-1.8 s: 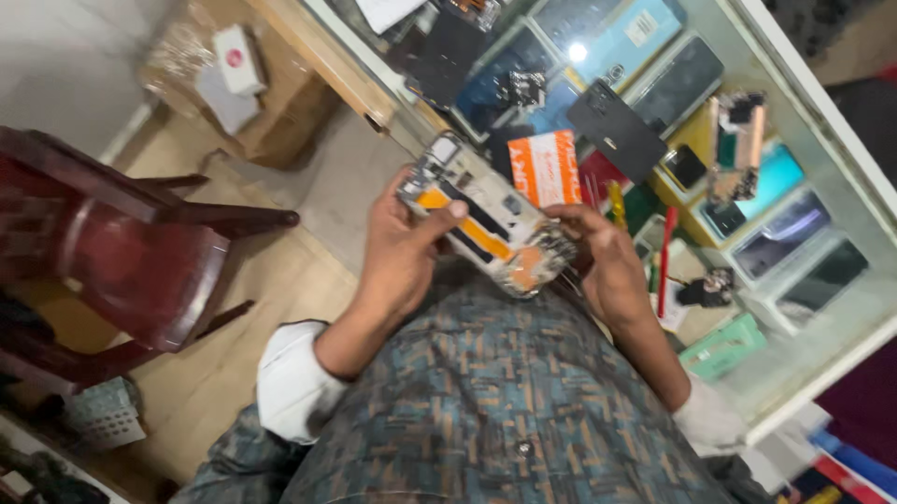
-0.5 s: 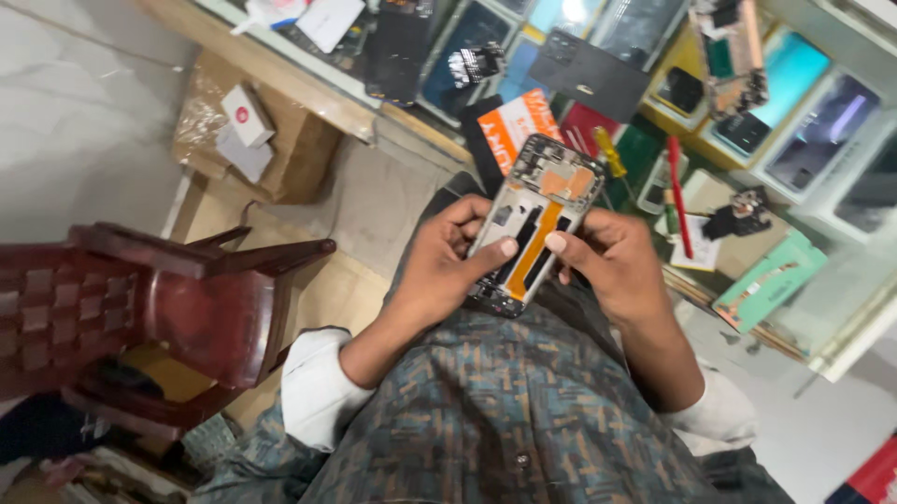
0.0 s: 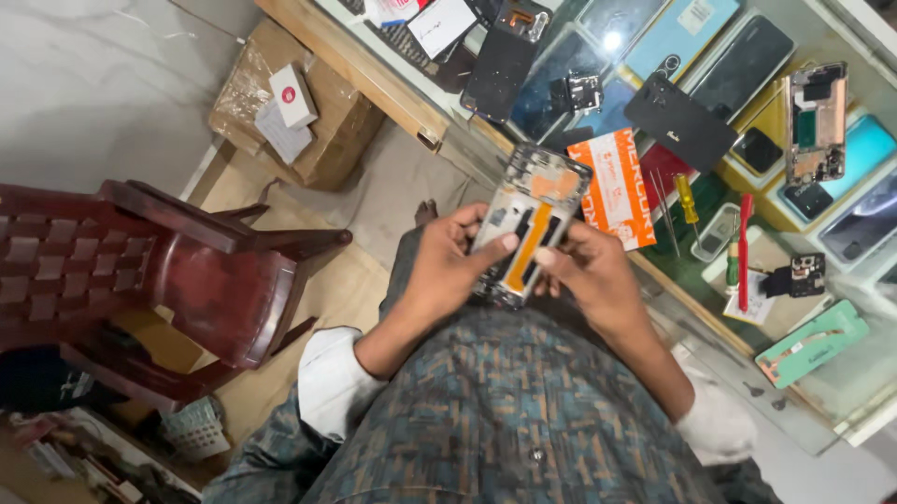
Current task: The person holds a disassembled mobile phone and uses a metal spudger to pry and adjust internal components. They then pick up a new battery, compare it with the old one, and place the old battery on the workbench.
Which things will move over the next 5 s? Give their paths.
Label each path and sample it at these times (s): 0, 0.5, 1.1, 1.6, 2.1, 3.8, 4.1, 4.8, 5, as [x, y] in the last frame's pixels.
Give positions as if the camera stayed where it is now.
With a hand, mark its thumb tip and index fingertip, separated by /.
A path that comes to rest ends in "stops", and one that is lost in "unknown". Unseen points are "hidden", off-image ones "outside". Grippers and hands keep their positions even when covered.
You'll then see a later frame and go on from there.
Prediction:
disassembled phone frame with orange flex cable: [531, 225] [451, 184] [523, 237] [577, 218] [624, 204] [623, 182] stops
white RD battery with red corner mark: [442, 24] [442, 24] [451, 13] outside [484, 170] [539, 223] [541, 221] [607, 238] [627, 251]
left hand: [513, 240]/[517, 223] [385, 150]/[411, 150] [452, 49]/[439, 1] outside [502, 155]/[504, 156] [534, 225]/[535, 228] [535, 222]/[536, 222] [592, 242]/[598, 251] [609, 254]/[619, 264]
right hand: [541, 245]/[535, 240] [467, 211]/[467, 203] [527, 256]/[526, 253] [585, 243]/[583, 236] [634, 223]/[627, 215] unknown

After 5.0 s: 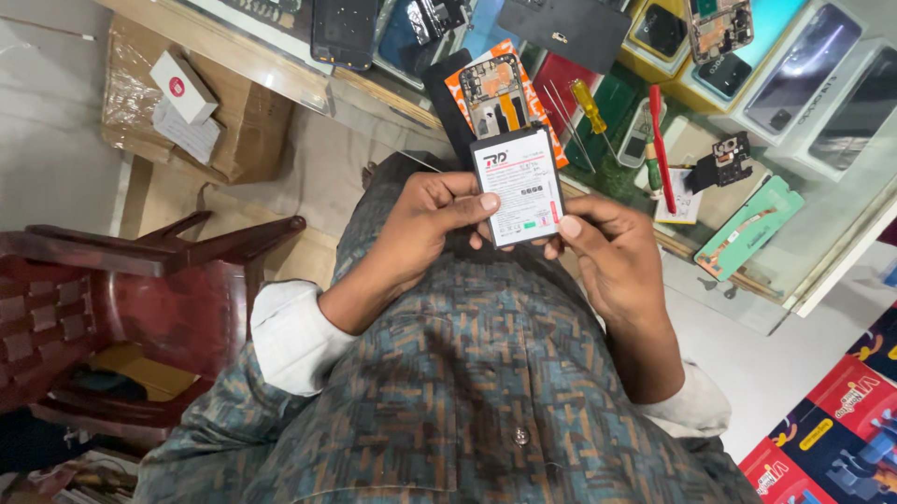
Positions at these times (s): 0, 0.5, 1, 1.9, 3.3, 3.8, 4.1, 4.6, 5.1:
white RD battery with red corner mark: [517, 188] [548, 203] [559, 208] [488, 195] [449, 194] [458, 165] [467, 156] [427, 150] [414, 174]
left hand: [493, 198]/[511, 204] [522, 216]/[537, 226] [532, 221]/[547, 225] [498, 227]/[506, 217] [468, 230]/[470, 224] [471, 208]/[479, 204] [466, 198]/[462, 192] [421, 192]/[424, 176] [405, 217]/[408, 201]
right hand: [568, 223]/[551, 214] [596, 245]/[582, 228] [604, 252]/[593, 235] [530, 231]/[517, 221] [482, 218]/[476, 221] [492, 196]/[487, 202] [495, 198]/[492, 199] [460, 188]/[459, 186] [437, 219]/[439, 217]

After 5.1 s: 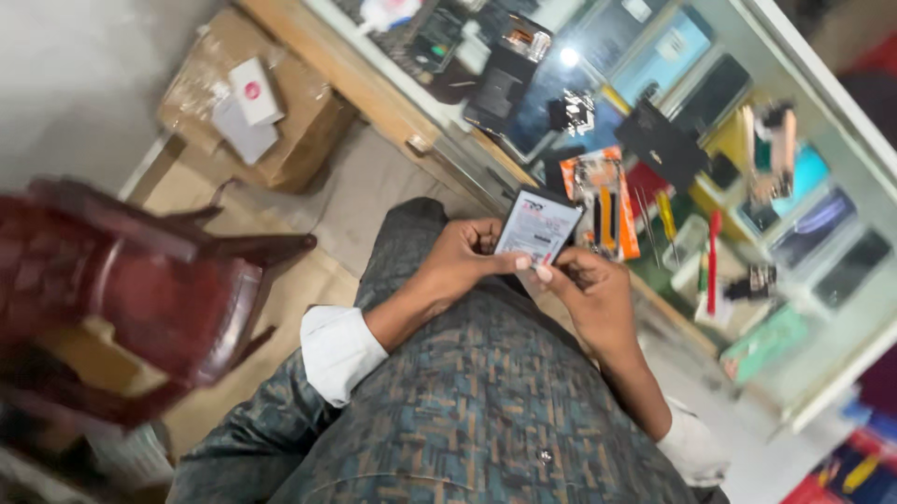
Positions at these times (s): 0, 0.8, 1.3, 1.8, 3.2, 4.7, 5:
white RD battery with red corner mark: [537, 231] outside outside outside outside outside outside
left hand: [526, 265]/[526, 252] outside outside outside outside outside outside
right hand: [543, 274]/[543, 272] outside outside outside outside outside outside

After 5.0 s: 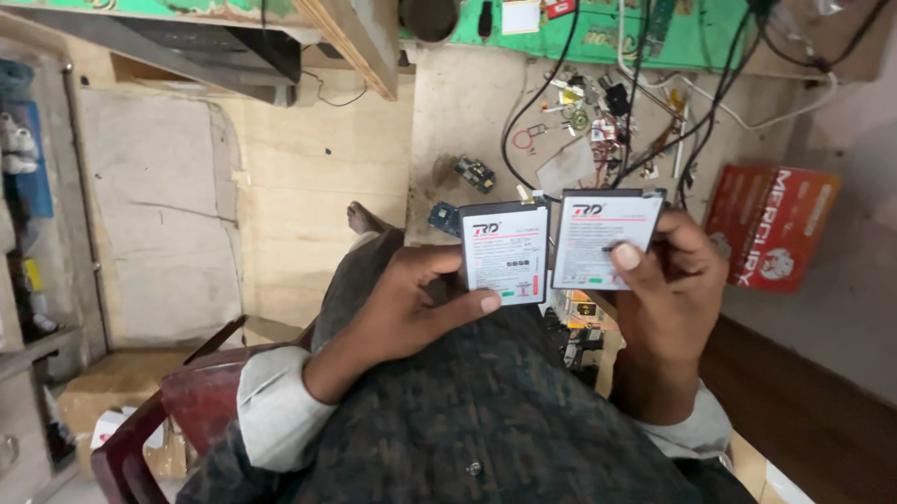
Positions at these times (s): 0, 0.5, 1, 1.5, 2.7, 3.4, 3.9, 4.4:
white RD battery with red corner mark: [505, 255] [448, 290] [377, 300] [280, 337] [190, 449] [290, 364] [303, 373] [215, 363]
white RD battery with black edges: [605, 241] [561, 286] [482, 290] [391, 336] [367, 416] [487, 243] [650, 30] hidden
left hand: [493, 300]/[498, 278] [415, 309]/[419, 307] [337, 327]/[364, 275] [265, 345]/[240, 254] [163, 458]/[197, 378] [260, 329]/[317, 290] [208, 334]/[363, 285] [112, 341]/[248, 278]
right hand: [623, 249]/[629, 230] [578, 292]/[574, 267] [492, 300]/[492, 240] [370, 357]/[373, 262] [344, 422]/[351, 359] [491, 244]/[476, 206] [681, 8]/[700, 10] unknown

